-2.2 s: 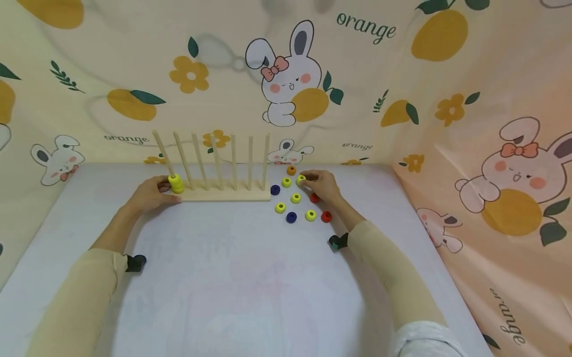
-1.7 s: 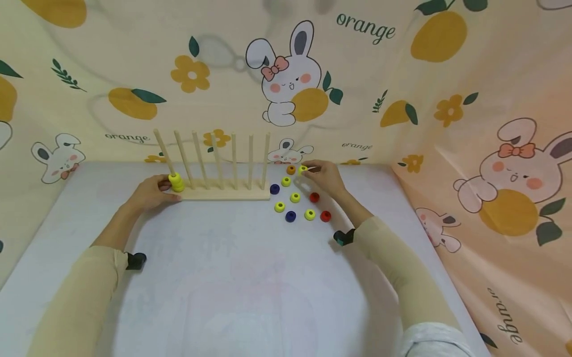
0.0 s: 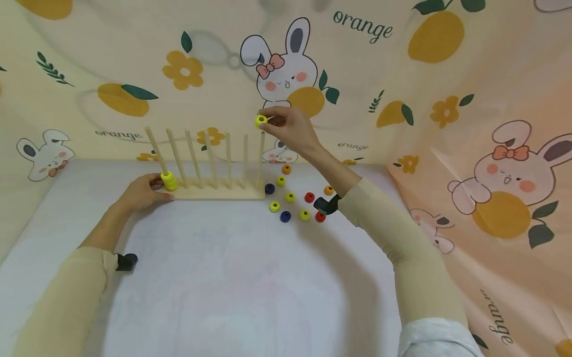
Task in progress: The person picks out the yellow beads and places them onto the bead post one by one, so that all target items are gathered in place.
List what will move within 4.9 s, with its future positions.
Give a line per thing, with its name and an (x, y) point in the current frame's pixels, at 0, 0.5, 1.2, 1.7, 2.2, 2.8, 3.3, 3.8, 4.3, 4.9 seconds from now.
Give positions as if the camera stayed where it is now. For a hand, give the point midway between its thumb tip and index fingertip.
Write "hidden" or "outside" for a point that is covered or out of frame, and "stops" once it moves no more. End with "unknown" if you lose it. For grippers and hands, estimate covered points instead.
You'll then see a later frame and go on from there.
yellow bead: (261, 120) (231, 116) (180, 116) (153, 118) (142, 122) (165, 170) stops
right hand: (265, 123) (235, 117) (185, 118) (158, 119) (149, 124) (158, 121) (200, 119) (231, 123) (260, 134) (285, 164)

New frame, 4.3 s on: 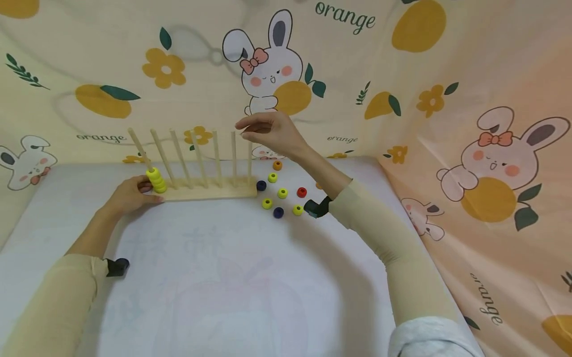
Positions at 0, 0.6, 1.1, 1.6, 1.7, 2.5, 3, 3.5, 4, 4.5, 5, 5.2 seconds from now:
yellow bead: (298, 210) (298, 210) (298, 210) (298, 210) (298, 210) (298, 209) (297, 206) (296, 195) (291, 176) (280, 157) (263, 138) (254, 134)
right hand: (247, 131) (274, 160) (296, 177) (305, 195) (307, 198) (302, 209) (302, 206) (302, 195) (296, 177) (286, 158) (268, 140) (259, 134)

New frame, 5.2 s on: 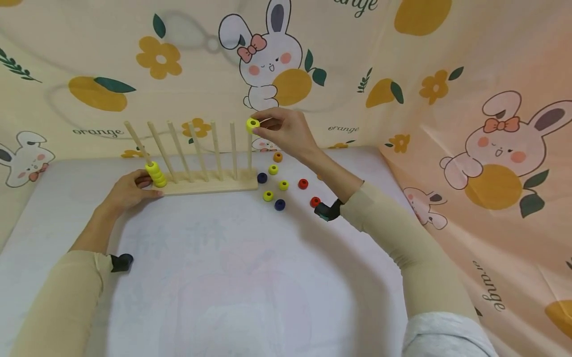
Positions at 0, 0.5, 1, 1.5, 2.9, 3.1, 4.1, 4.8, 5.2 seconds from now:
yellow bead: (253, 125) (222, 117) (187, 111) (160, 111) (123, 122) (139, 148) (149, 163) stops
right hand: (258, 126) (228, 118) (192, 111) (164, 110) (130, 121) (131, 120) (185, 106) (231, 115) (252, 123)

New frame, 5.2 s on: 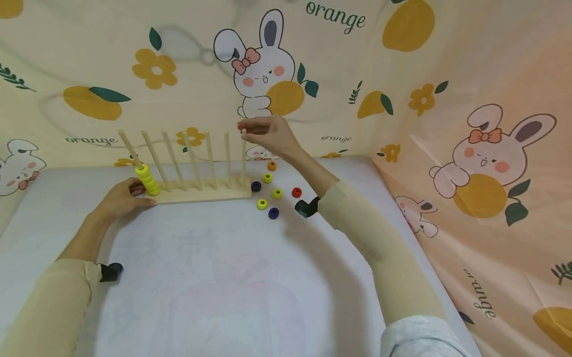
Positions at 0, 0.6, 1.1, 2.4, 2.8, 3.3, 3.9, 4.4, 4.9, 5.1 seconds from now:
yellow bead: (277, 193) (277, 193) (277, 193) (277, 193) (277, 189) (277, 180) (274, 165) (270, 145) (258, 129) (251, 123)
right hand: (246, 132) (270, 156) (280, 174) (281, 193) (281, 189) (282, 180) (280, 166) (275, 146) (263, 129) (254, 124)

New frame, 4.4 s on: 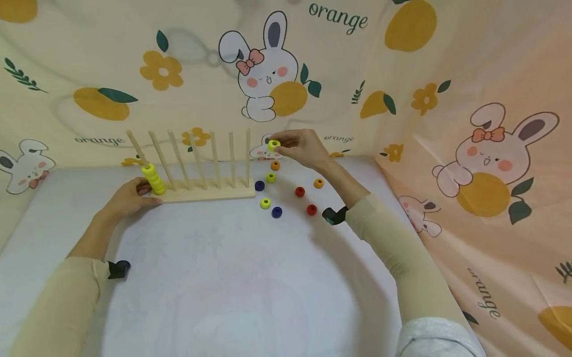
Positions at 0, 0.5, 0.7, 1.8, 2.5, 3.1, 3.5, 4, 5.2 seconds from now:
yellow bead: (273, 145) (262, 129) (255, 123) (201, 113) (151, 116) (124, 123) (127, 130) (145, 164) (145, 164)
right hand: (278, 146) (267, 129) (258, 124) (204, 112) (157, 115) (130, 121) (131, 127) (144, 119) (233, 120)

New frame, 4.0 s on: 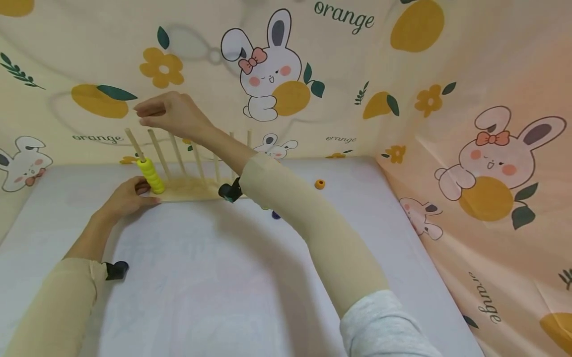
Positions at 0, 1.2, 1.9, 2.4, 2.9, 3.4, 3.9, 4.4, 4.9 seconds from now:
right hand: (144, 117) (234, 120) (259, 131) (272, 152) (280, 165) (279, 173) (277, 176) (276, 175) (276, 170)

